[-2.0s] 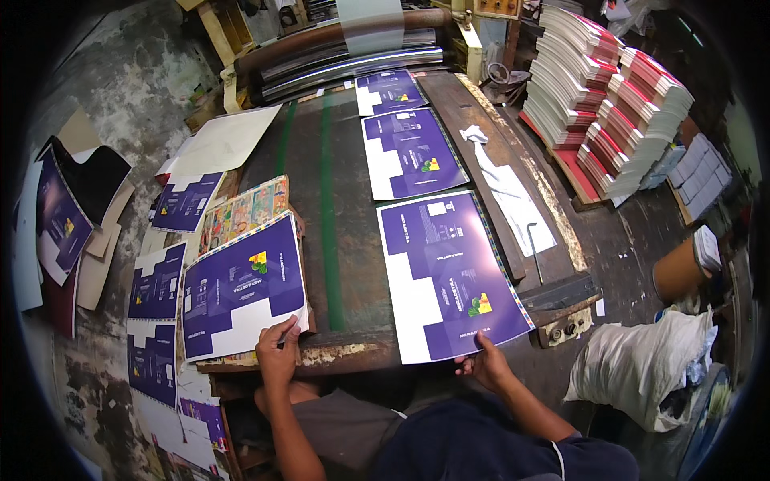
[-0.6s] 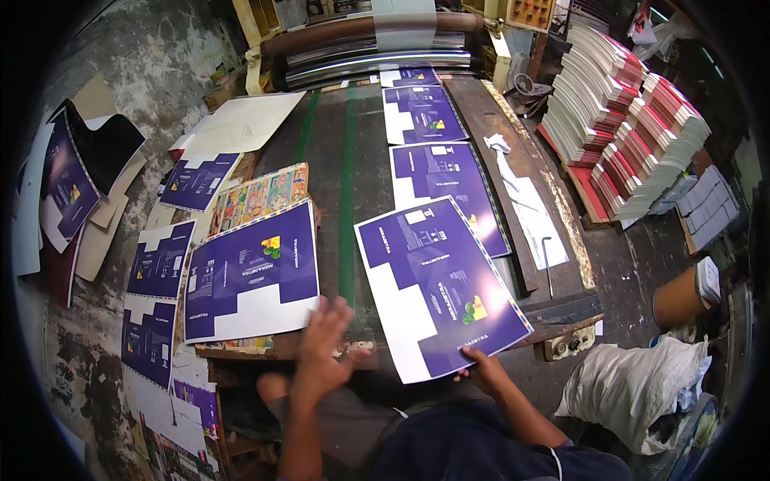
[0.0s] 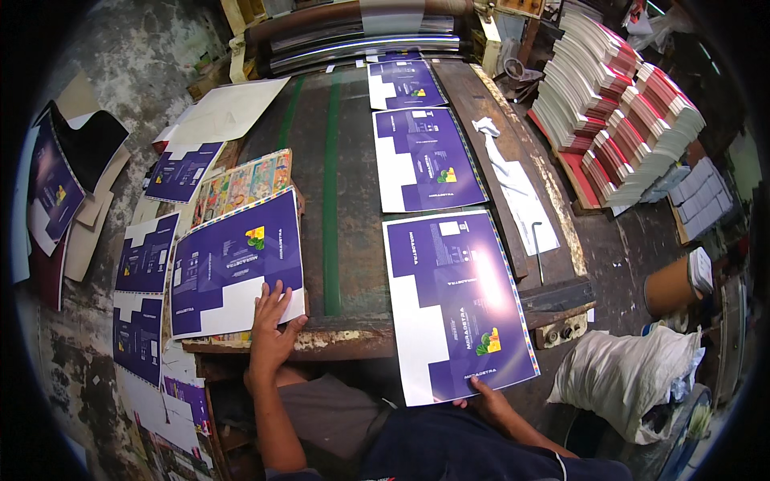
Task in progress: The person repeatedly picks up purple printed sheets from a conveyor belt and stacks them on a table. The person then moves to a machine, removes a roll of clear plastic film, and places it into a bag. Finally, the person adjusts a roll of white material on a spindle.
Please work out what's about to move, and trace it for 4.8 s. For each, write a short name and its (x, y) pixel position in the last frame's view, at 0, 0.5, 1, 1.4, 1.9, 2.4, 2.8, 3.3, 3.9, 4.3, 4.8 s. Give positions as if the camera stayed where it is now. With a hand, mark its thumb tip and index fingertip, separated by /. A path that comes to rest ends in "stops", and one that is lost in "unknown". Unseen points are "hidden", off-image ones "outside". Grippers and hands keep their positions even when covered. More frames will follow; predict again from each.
purple printed sheet: (457, 303) (451, 271) (446, 238) (428, 154) stops
purple printed sheet: (237, 267) (237, 267) (237, 267) (226, 269) (383, 259) (450, 290) (453, 294) (469, 275) (465, 231) (404, 95) (404, 95)
purple printed sheet: hidden hidden hidden hidden (233, 268) (233, 268) (236, 266) (240, 267) (240, 267) (247, 261) (436, 272)
left hand: (307, 318)/(290, 290) (296, 313)/(291, 297) (282, 300)/(284, 290) (241, 293)/(256, 286) (385, 355)/(387, 342) (310, 317)/(287, 296) (290, 297)/(284, 296) (297, 318)/(289, 311) (285, 310)/(286, 305) (267, 311)/(279, 304) (340, 330)/(324, 304)
right hand: (474, 376)/(460, 384) (479, 335)/(455, 347) (471, 313)/(462, 312) (471, 305)/(480, 294) (450, 316)/(438, 309) (470, 355)/(460, 363) (475, 362)/(464, 374) (473, 337)/(456, 346) (469, 308)/(467, 302) (464, 304)/(457, 293) (460, 333)/(455, 331)

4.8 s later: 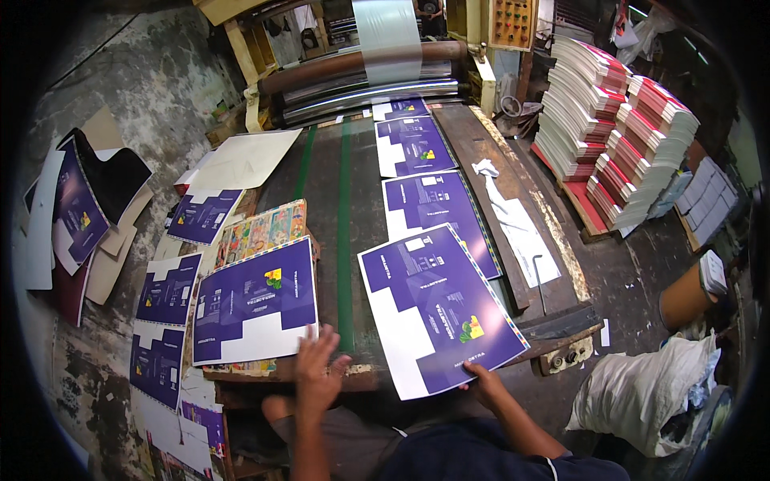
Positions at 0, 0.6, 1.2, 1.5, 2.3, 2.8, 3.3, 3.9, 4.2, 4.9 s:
purple printed sheet: (438, 308) (461, 336) (450, 306) (446, 291) (397, 127) stops
purple printed sheet: (255, 304) (255, 304) (255, 304) (255, 304) (255, 304) (359, 290) (453, 326) (463, 315) (465, 295) (456, 259)
left hand: (351, 361)/(337, 339) (320, 351)/(307, 334) (316, 352)/(307, 335) (314, 349)/(306, 335) (302, 339)/(302, 333) (376, 375)/(380, 369) (336, 359)/(295, 319) (309, 354)/(301, 332) (300, 346)/(297, 334) (305, 340)/(303, 330)
right hand: (465, 364)/(461, 363) (480, 403)/(469, 412) (489, 365)/(471, 373) (494, 360)/(478, 361) (493, 333)/(499, 321) (452, 343)/(442, 336) (475, 390)/(466, 398) (478, 378)/(462, 384) (475, 360)/(461, 363) (481, 326)/(489, 317)

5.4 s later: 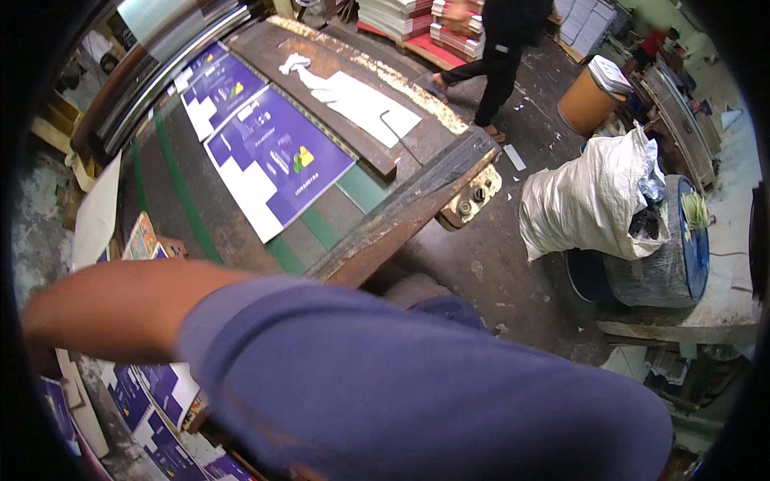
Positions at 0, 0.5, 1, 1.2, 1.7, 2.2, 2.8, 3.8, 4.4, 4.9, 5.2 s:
purple printed sheet: (277, 160) (256, 141) (189, 87) stops
purple printed sheet: (166, 379) (166, 379) (136, 327) (190, 258) (305, 216) (295, 184) (191, 111) stops
purple printed sheet: hidden hidden hidden (144, 345) (144, 345) (144, 345) (147, 330) (306, 235) (237, 239) (165, 261) (165, 261)
purple printed sheet: hidden hidden hidden hidden hidden hidden (180, 336) (180, 336) (180, 336) (173, 342) (165, 347)
left hand: (196, 338)/(198, 333) (222, 337)/(214, 332) (207, 344)/(210, 335) (290, 331)/(278, 315) (225, 340)/(180, 328) (235, 339)/(216, 328) (220, 342)/(230, 337) (217, 329)/(219, 336) (234, 333)/(213, 326) (199, 340)/(202, 329) (191, 350)/(196, 335)

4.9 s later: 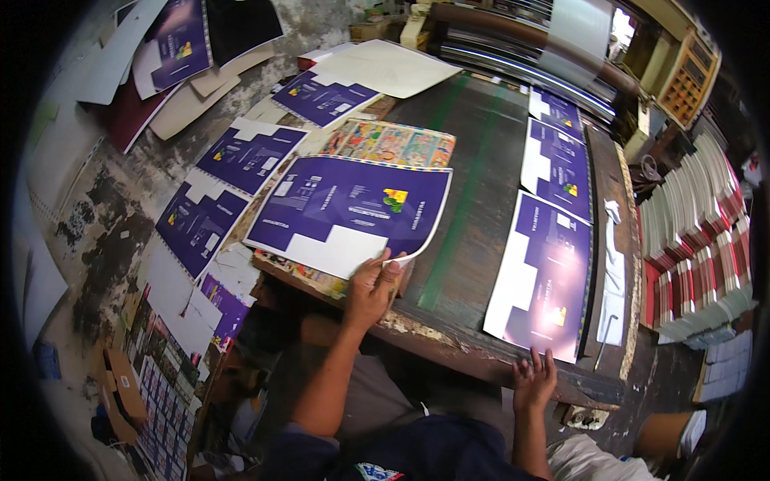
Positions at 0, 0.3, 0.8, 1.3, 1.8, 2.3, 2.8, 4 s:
purple printed sheet: (543, 275) (543, 275) (543, 275) (577, 221) (670, 166) stops
purple printed sheet: (349, 214) (343, 210) (346, 215) (361, 214) (448, 230) (549, 312) (567, 288) (629, 182)
purple printed sheet: hidden hidden hidden hidden (328, 228) (328, 228) (374, 216) (541, 339)
left hand: (398, 266)/(401, 258) (382, 260)/(391, 254) (411, 270)/(409, 266) (410, 293)/(405, 276) (425, 295)/(428, 294) (414, 305)/(399, 256) (380, 264)/(383, 258) outside
right hand: (551, 356)/(547, 347) (457, 187)/(438, 190) (397, 183)/(404, 158) (506, 238)/(513, 223) (519, 302)/(501, 294) (509, 369)/(491, 371) (535, 342)/(512, 341) (503, 406)/(492, 408)

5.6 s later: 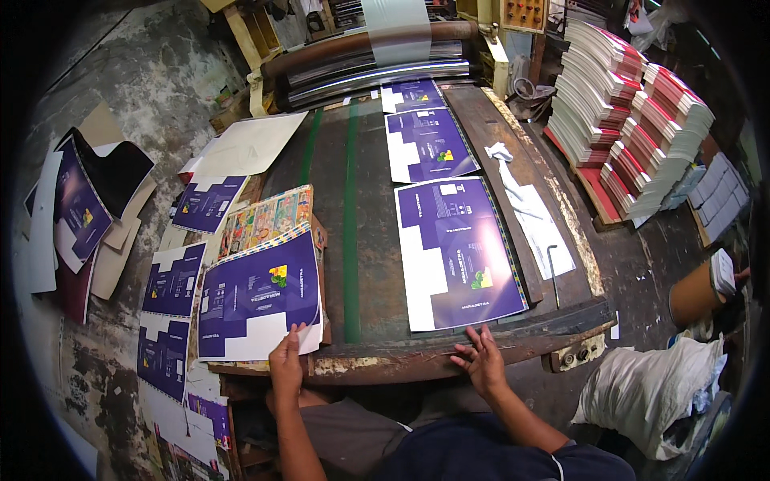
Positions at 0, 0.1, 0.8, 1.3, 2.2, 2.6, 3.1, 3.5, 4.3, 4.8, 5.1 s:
purple printed sheet: (261, 297) (243, 297) (462, 305) (476, 330) (476, 269) (450, 253) (412, 248) (429, 217) (415, 171) stops
purple printed sheet: hidden (260, 297) (260, 297) (260, 297) (260, 297) (260, 297) (249, 307) (240, 308) (456, 308) (464, 290) (454, 266)
left hand: (286, 334)/(296, 327) (248, 332)/(266, 320) (390, 379)/(384, 355) (404, 249)/(387, 244) (390, 228)/(376, 208) (328, 365)/(304, 333) (284, 347)/(292, 343) (272, 354)/(284, 349) (322, 347)/(306, 325) (317, 350)/(308, 333) (312, 345)/(308, 332)
right hand: (486, 334)/(477, 325) (480, 333)/(470, 323) (476, 374)/(471, 377) (487, 405)/(476, 413) (483, 357)/(469, 364) (478, 338)/(478, 330) (453, 307)/(457, 286) (458, 243)/(464, 233) (482, 376)/(469, 386) (491, 353)/(472, 363) (491, 329)/(473, 337)

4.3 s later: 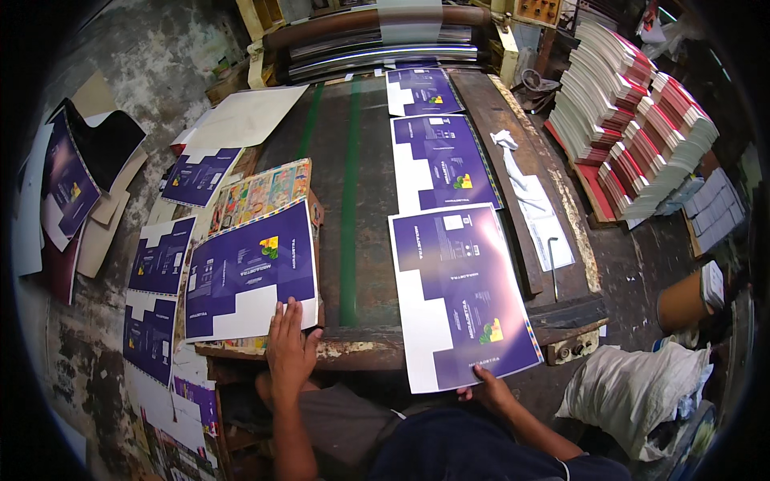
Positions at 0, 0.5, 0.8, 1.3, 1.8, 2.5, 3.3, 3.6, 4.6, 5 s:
purple printed sheet: (462, 296) (476, 277) (471, 251) (493, 205) stops
purple printed sheet: (251, 273) (251, 273) (251, 273) (258, 270) (437, 283) (478, 310) (475, 281) (466, 252) (444, 179) (444, 179)
purple printed sheet: hidden hidden hidden hidden (258, 274) (258, 274) (258, 274) (258, 274) (438, 280) (464, 318)
left hand: (316, 331)/(300, 308) (310, 334)/(302, 316) (305, 329)/(302, 315) (267, 320)/(279, 316) (390, 376)/(389, 352) (320, 318)/(312, 303) (318, 318)/(313, 305) (318, 319)/(312, 306) (391, 357)/(387, 331) (306, 322)/(306, 302)
right hand: (477, 365)/(463, 375) (488, 342)/(467, 352) (488, 318)/(470, 325) (484, 306)/(488, 298) (458, 341)/(453, 347) (481, 387)/(469, 394) (488, 349)/(471, 356) (489, 327)/(476, 327) (477, 332)/(469, 335) (485, 388)/(473, 398)

